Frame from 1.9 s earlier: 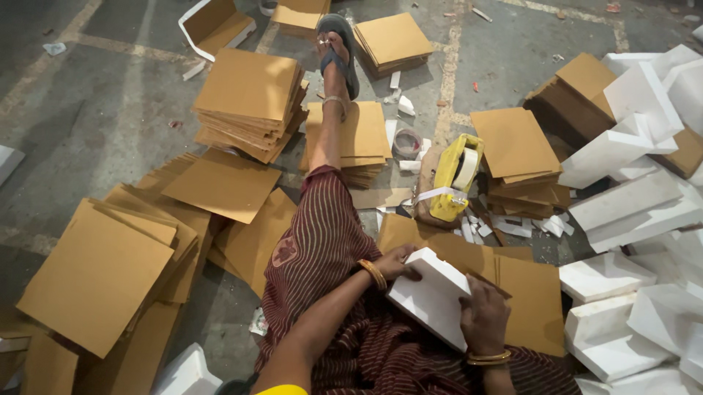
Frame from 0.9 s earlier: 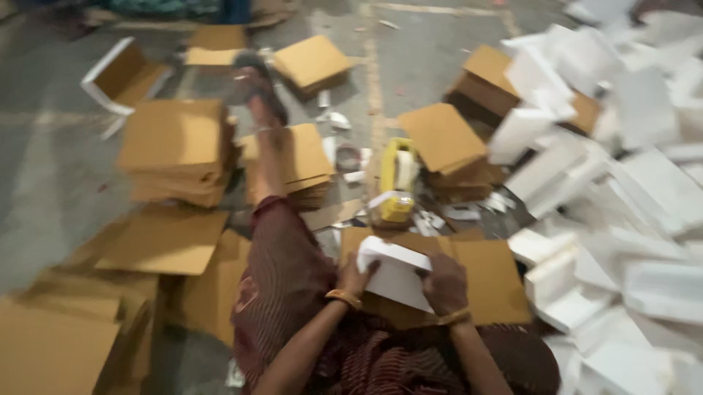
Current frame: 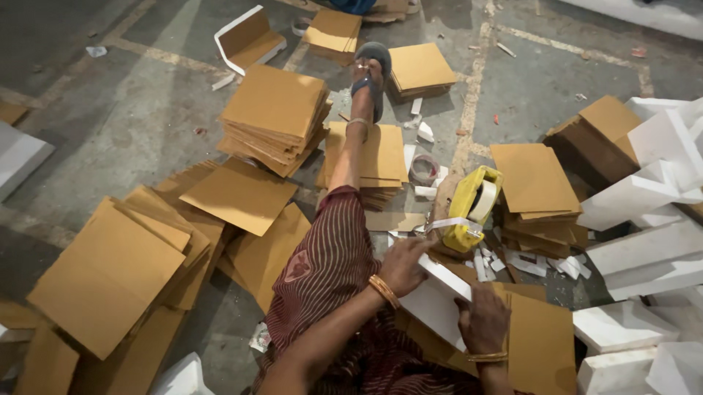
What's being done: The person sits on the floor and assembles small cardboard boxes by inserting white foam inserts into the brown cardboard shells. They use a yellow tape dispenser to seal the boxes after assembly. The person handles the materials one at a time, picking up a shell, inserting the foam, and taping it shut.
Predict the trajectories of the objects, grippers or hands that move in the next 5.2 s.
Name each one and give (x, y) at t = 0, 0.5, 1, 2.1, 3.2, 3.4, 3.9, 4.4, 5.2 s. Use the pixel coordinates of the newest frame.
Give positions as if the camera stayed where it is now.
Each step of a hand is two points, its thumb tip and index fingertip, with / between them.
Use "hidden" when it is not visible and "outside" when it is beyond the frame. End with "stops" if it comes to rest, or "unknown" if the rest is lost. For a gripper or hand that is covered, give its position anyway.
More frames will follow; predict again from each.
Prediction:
left hand: (421, 274)/(430, 242) (432, 285)/(437, 260) (436, 284)/(443, 259) (441, 287)/(443, 263) (440, 284)/(443, 260) (438, 280)/(439, 260) (432, 275)/(431, 256) stops
right hand: (460, 304)/(470, 289) (456, 292)/(478, 270) (456, 304)/(474, 284) (460, 297)/(479, 288) (456, 294)/(478, 290) (455, 293)/(473, 286) (447, 286)/(460, 279) (446, 287)/(460, 281) (446, 285)/(465, 278)

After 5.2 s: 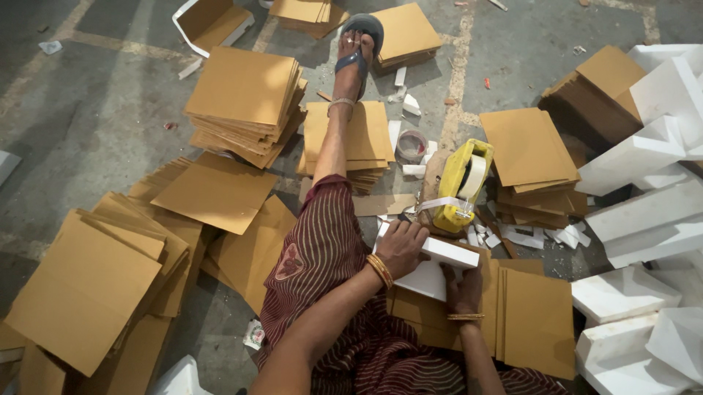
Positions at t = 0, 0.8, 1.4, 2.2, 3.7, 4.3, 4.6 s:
white L-shaped foam insert: (428, 263) (429, 265) (434, 264) (433, 266) (433, 260) (441, 271) (447, 259)
creased brown cardboard sheet: (539, 321) (539, 321) (539, 321) (542, 321) (532, 309) (479, 293) (436, 292)
left hand: (427, 257)/(422, 236) (424, 257)/(423, 235) (426, 252)/(423, 231) (423, 255)/(422, 233) (429, 258)/(422, 235) (435, 259)/(431, 245) (438, 266)/(431, 248)
right hand: (442, 263)/(461, 255) (442, 264)/(462, 258) (510, 285)/(534, 274) (542, 312)/(572, 309) (510, 316)/(516, 296) (472, 325)/(479, 305) (426, 321)/(424, 300)

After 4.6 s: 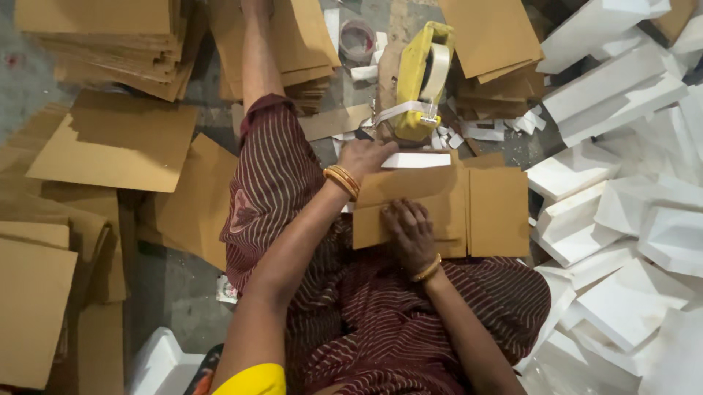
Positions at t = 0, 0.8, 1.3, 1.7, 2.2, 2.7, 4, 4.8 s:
creased brown cardboard sheet: (406, 206) (395, 200) (402, 193) (397, 190) (400, 190) (396, 183) stops
left hand: (396, 171)/(386, 153) (391, 174)/(389, 152) (384, 178)/(392, 150) (383, 180)/(351, 144) (373, 167)/(361, 145) (398, 167)/(388, 141) (396, 159)/(398, 142) (392, 155)/(398, 143)
right hand: (391, 229)/(387, 210) (392, 206)/(401, 190) (421, 182)/(436, 158) (419, 188)/(435, 157) (420, 187)/(437, 165) (415, 184)/(428, 157) (433, 175)/(429, 177) (446, 165)/(449, 152)

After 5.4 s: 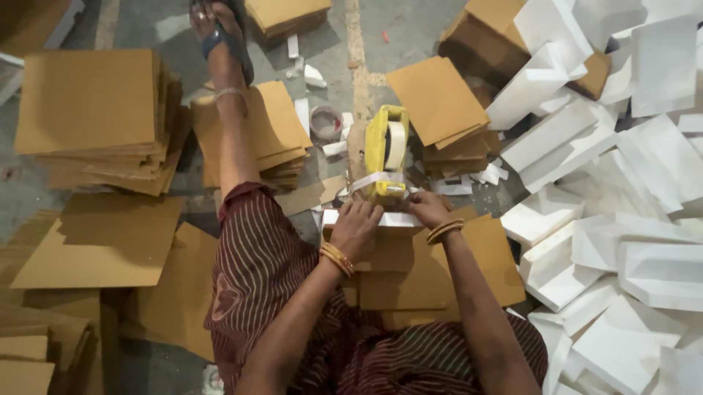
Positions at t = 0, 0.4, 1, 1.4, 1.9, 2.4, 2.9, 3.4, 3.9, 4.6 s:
creased brown cardboard sheet: (382, 246) (383, 253) (384, 255) (378, 256) (366, 251) stops
left hand: (372, 227)/(378, 211) (375, 226)/(384, 212) (375, 226)/(383, 214) (370, 228)/(381, 214) (328, 224)/(348, 204) (329, 225)/(344, 201) stops
right hand: (405, 206)/(402, 207) (405, 216)/(405, 216) (410, 239)/(415, 208) (391, 243)/(397, 228) (387, 242)/(395, 232) (391, 242)/(395, 229) (388, 245)/(391, 235) (385, 244)/(390, 235) (384, 244)/(390, 231) (384, 242)/(385, 235)

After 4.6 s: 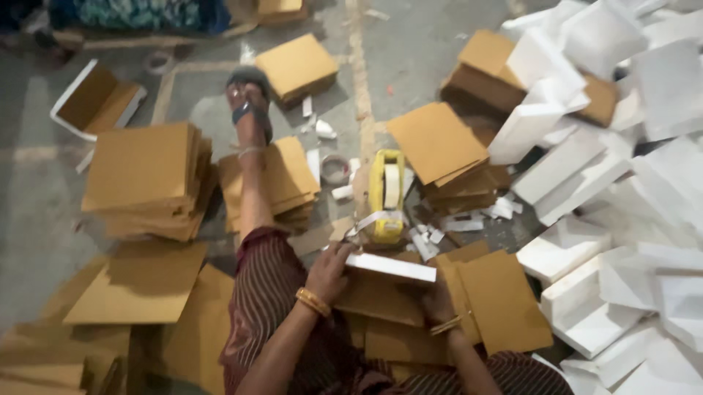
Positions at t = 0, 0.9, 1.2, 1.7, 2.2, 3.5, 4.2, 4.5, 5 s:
right hand: (403, 288)/(405, 281) (405, 284)/(413, 271) (403, 285)/(409, 276) (405, 284)/(406, 275) (409, 285)/(410, 276) (406, 284)/(408, 275) (405, 284)/(409, 272) (411, 282)/(425, 261) (419, 276)/(428, 262)

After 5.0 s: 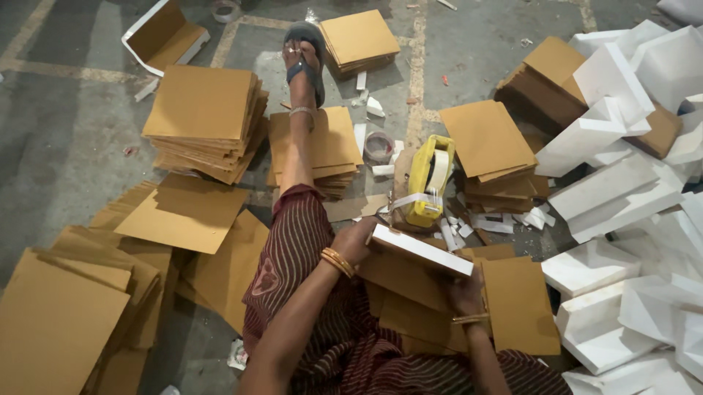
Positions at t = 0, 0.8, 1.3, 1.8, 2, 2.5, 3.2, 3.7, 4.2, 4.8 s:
white L-shaped foam insert: (422, 250) (443, 255) (430, 249) (440, 259) (441, 260) (440, 249) (463, 248) (464, 248) (466, 247) (446, 252)
creased brown cardboard sheet: (410, 279) (429, 282) (414, 272) (429, 284) (428, 283) (431, 274) (449, 273) (455, 276) (452, 275) (437, 283)
left hand: (372, 241)/(378, 225) (430, 255)/(426, 195) (515, 329)/(544, 272) (392, 253)/(401, 224) (387, 254)/(400, 231) (395, 252)/(400, 231) (413, 246)/(420, 229) (430, 249)/(427, 232) (424, 253)/(424, 232) (410, 250)/(419, 237)
right hand: (441, 268)/(453, 256) (458, 277)/(462, 266) (464, 278)/(469, 262) (459, 280)/(467, 266) (468, 281)/(476, 266) (498, 252)/(495, 243) (437, 253)/(434, 250) (431, 262)/(428, 260) (451, 251)/(452, 250) (439, 234)/(435, 232)

